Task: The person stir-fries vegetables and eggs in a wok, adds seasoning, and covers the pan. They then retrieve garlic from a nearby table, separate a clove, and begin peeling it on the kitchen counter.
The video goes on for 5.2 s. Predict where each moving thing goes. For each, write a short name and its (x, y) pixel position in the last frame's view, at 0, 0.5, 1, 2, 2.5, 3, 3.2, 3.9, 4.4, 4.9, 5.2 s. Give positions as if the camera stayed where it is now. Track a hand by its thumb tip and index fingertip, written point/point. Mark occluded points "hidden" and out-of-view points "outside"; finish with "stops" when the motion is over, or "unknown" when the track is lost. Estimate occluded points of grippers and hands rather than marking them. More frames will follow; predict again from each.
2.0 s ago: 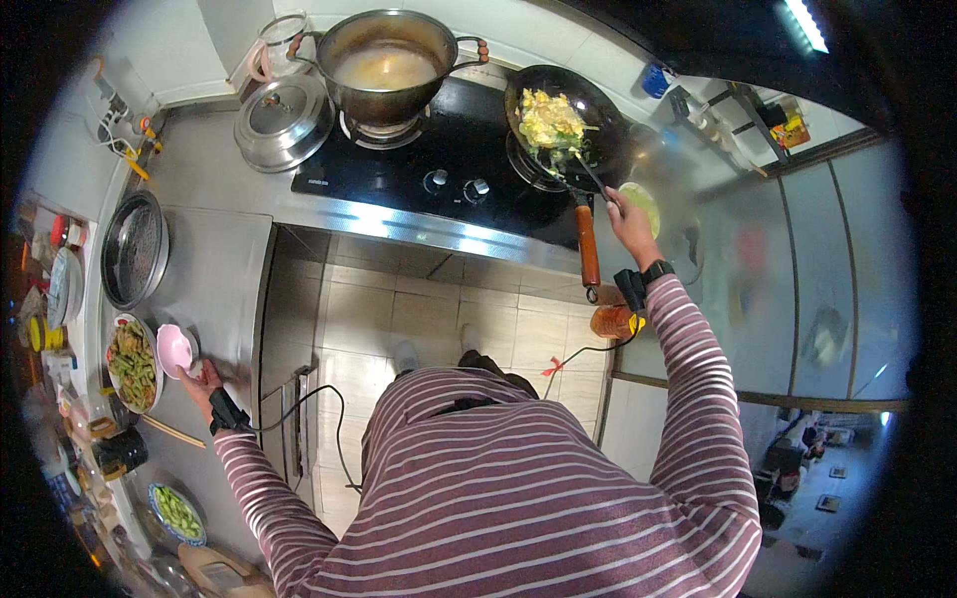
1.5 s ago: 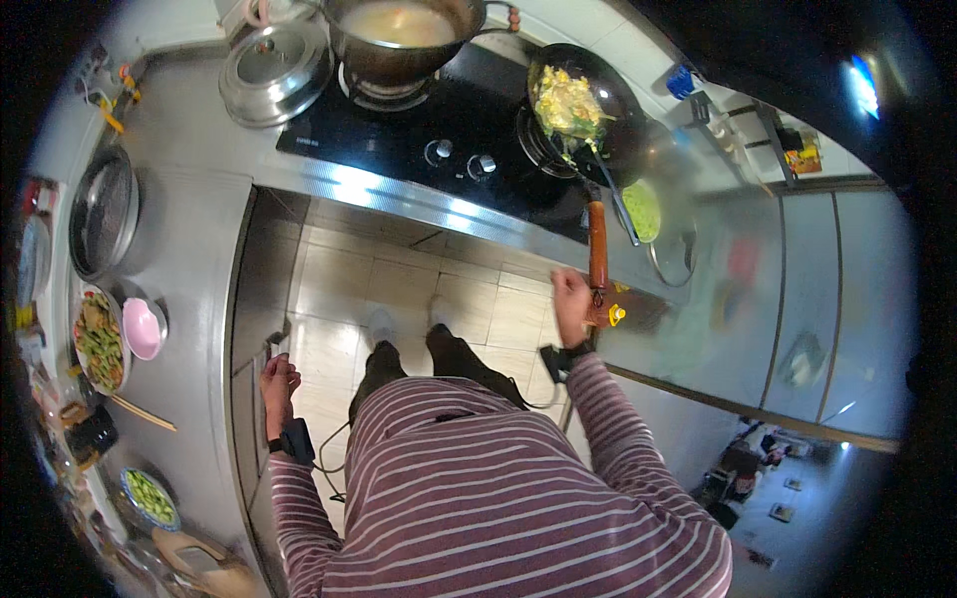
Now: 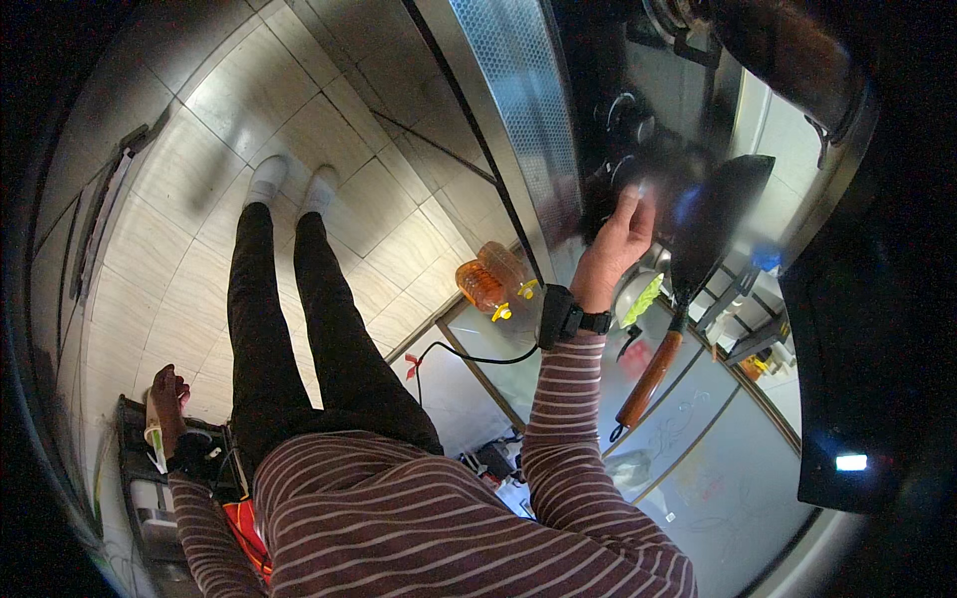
metal spatula: (681, 320) (681, 320) (681, 320) (681, 320) (681, 320) (681, 320) (681, 320) (691, 313) (727, 276) (729, 296) (731, 314)
white bowl with yellow flowers: (640, 298) (640, 298) (640, 298) (640, 298) (638, 299) (642, 312) (656, 333) (737, 337) (755, 289) (762, 307) (741, 295)
left hand: (168, 371)/(173, 364) (170, 373)/(175, 368) (159, 350)/(159, 343) (144, 299)/(149, 295) (202, 293)/(200, 279) (249, 335)/(249, 332) (339, 365)/(327, 351) (676, 317)/(669, 327) (712, 277)/(706, 290) (712, 301)/(706, 309) (712, 322)/(707, 328)
right hand: (630, 190)/(640, 180) (629, 190)/(639, 178) (616, 177)/(630, 170) (561, 294)/(559, 280) (603, 298)/(600, 279) (611, 309)/(616, 291) (623, 337)/(628, 317) (720, 340)/(730, 318) (726, 289)/(761, 288) (736, 311)/(770, 305) (720, 306)/(738, 291)

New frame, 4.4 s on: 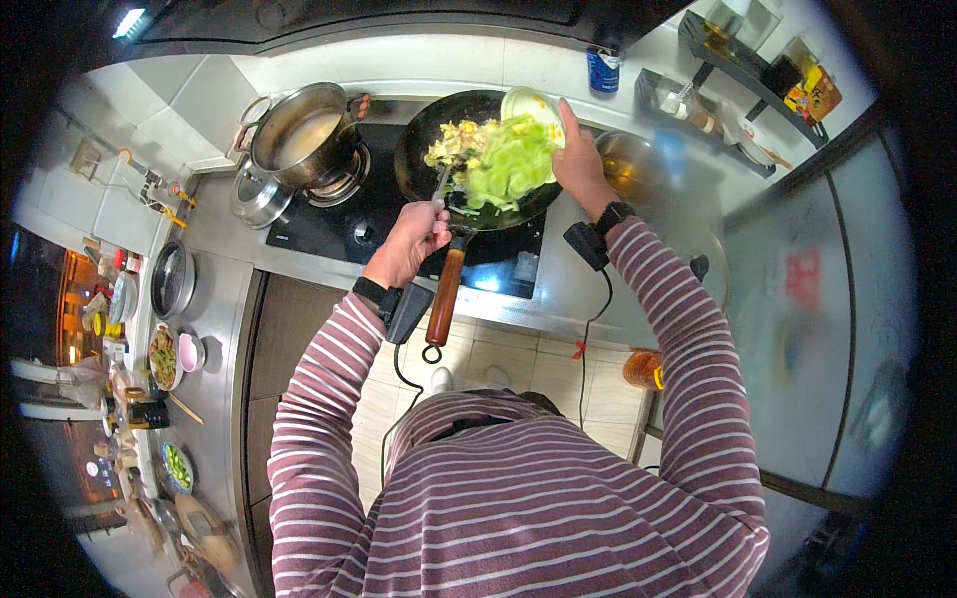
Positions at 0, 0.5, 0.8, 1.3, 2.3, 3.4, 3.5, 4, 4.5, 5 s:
metal spatula: (443, 187) (438, 194) (437, 198) (444, 212) (453, 216) (502, 178) (482, 199) (472, 183) (486, 168) (494, 217)
white bowl with yellow flowers: (532, 123) (525, 121) (545, 138) (604, 234) (588, 255) stops
left hand: (440, 202)/(443, 210) (437, 211)/(440, 218) (432, 220)/(434, 226) (422, 236)/(427, 239) (441, 246)/(436, 218) (465, 293)/(468, 299) stops
right hand: (561, 151)/(564, 101) (558, 147)/(569, 92) (571, 163)/(588, 127) (613, 277)/(616, 252) (572, 294)/(570, 283) (542, 187)/(533, 169) (527, 212)/(511, 194) (487, 204)/(475, 188) (499, 182)/(488, 166) (519, 228)/(503, 210)

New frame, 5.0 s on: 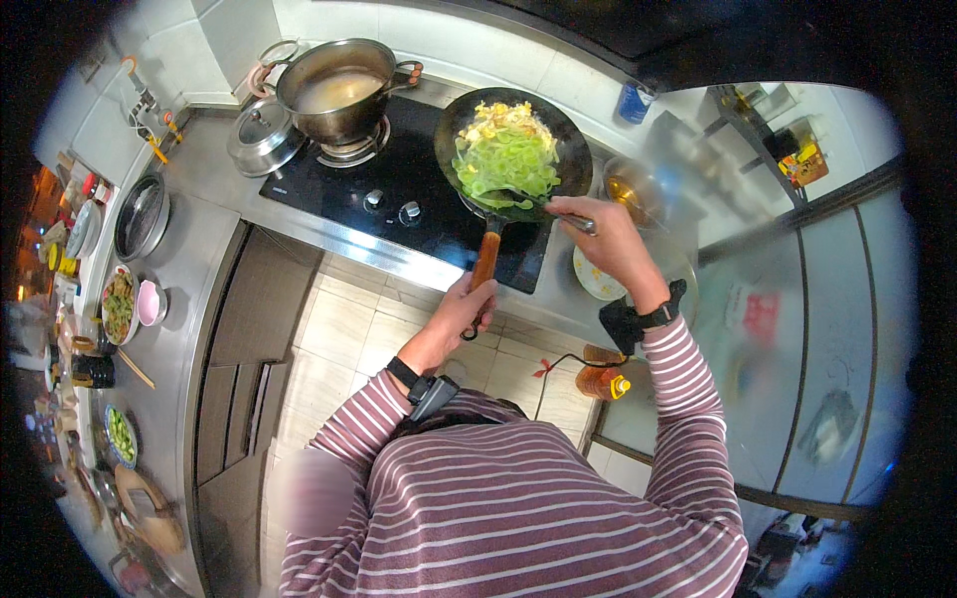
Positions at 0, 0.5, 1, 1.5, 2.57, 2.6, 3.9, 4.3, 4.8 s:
metal spatula: (550, 211) (547, 172) (606, 164) (583, 150) (560, 196) (560, 203) (556, 142) (537, 109) (554, 164)
right hand: (568, 225)/(556, 206) (553, 188)/(547, 168) (633, 143)/(638, 155) (617, 154)/(617, 147) (595, 214)/(588, 195) (592, 224)/(585, 204) (584, 152)/(582, 142) (558, 116)/(554, 107) (581, 183)/(575, 167)

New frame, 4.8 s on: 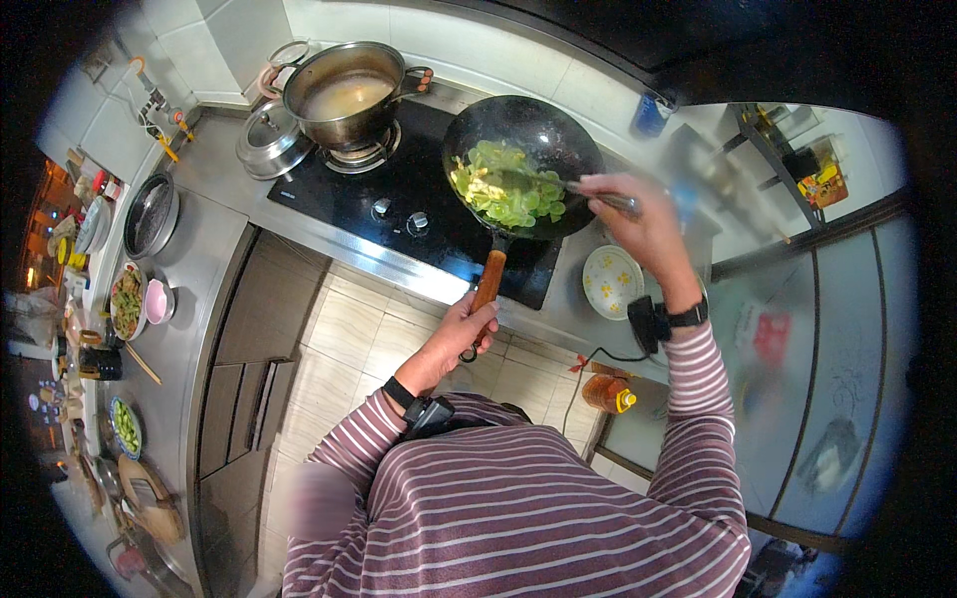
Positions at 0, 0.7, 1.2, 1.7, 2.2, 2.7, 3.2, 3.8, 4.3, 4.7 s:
metal spatula: (564, 185) (600, 182) (579, 156) (574, 140) (556, 177) (536, 202) (575, 176) (569, 195) (569, 190) (576, 193)
right hand: (591, 207)/(586, 190) (634, 182)/(640, 177) (598, 159)/(598, 153) (610, 139)/(606, 134) (582, 195)/(576, 181) (551, 236)/(546, 218) (591, 204)/(586, 186) (595, 215)/(586, 202) (589, 208)/(581, 196) (604, 211)/(596, 199)

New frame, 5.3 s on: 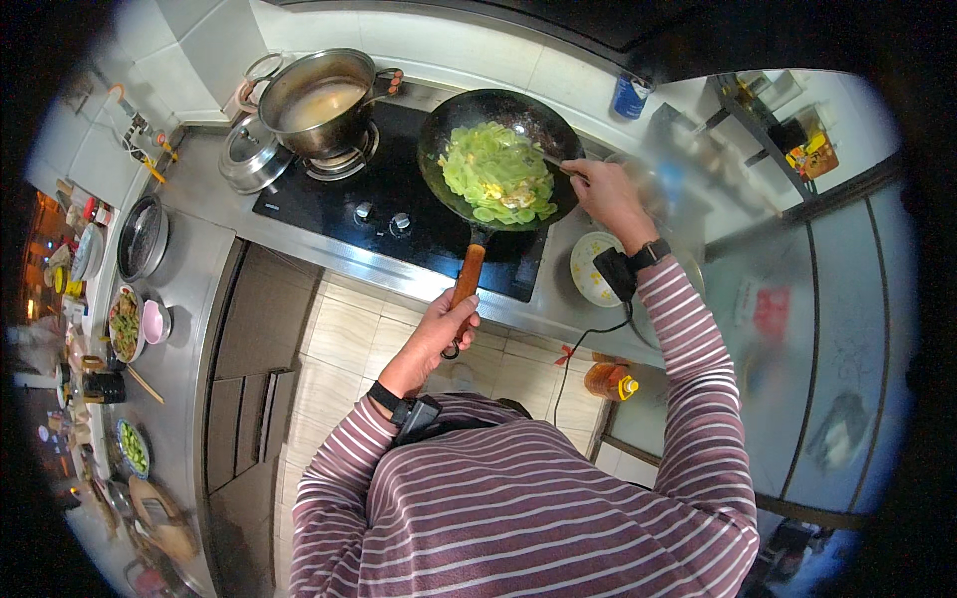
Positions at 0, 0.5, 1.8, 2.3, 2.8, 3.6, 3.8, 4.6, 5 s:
metal spatula: (550, 160) (554, 173) (535, 164) (542, 154) (558, 169) (561, 194) (551, 186) (496, 151) (576, 155)
right hand: (573, 181)/(566, 172) (578, 186)/(569, 177) (561, 186)/(554, 178) (550, 167)/(542, 151) (576, 185)/(572, 173) (591, 199)/(586, 189) (572, 200)/(564, 189) (498, 158)/(493, 147) (597, 123)/(612, 132)

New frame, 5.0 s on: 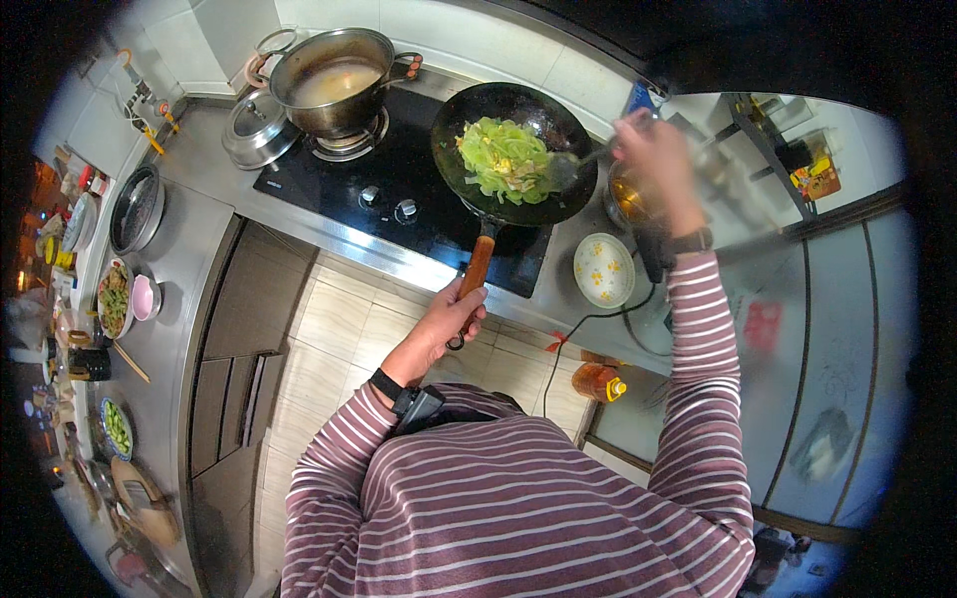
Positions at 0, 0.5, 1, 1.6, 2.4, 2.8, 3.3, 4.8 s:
metal spatula: (592, 155) (570, 152) (588, 141) (561, 147) (604, 168) (574, 157) (586, 160) (536, 125)
right hand: (616, 127)/(629, 137) (598, 150)/(596, 149) (621, 138)/(618, 135) (583, 167)/(579, 150) (629, 164)/(632, 163) (607, 160)/(602, 156) (619, 162)/(619, 157) (562, 136)/(556, 123)

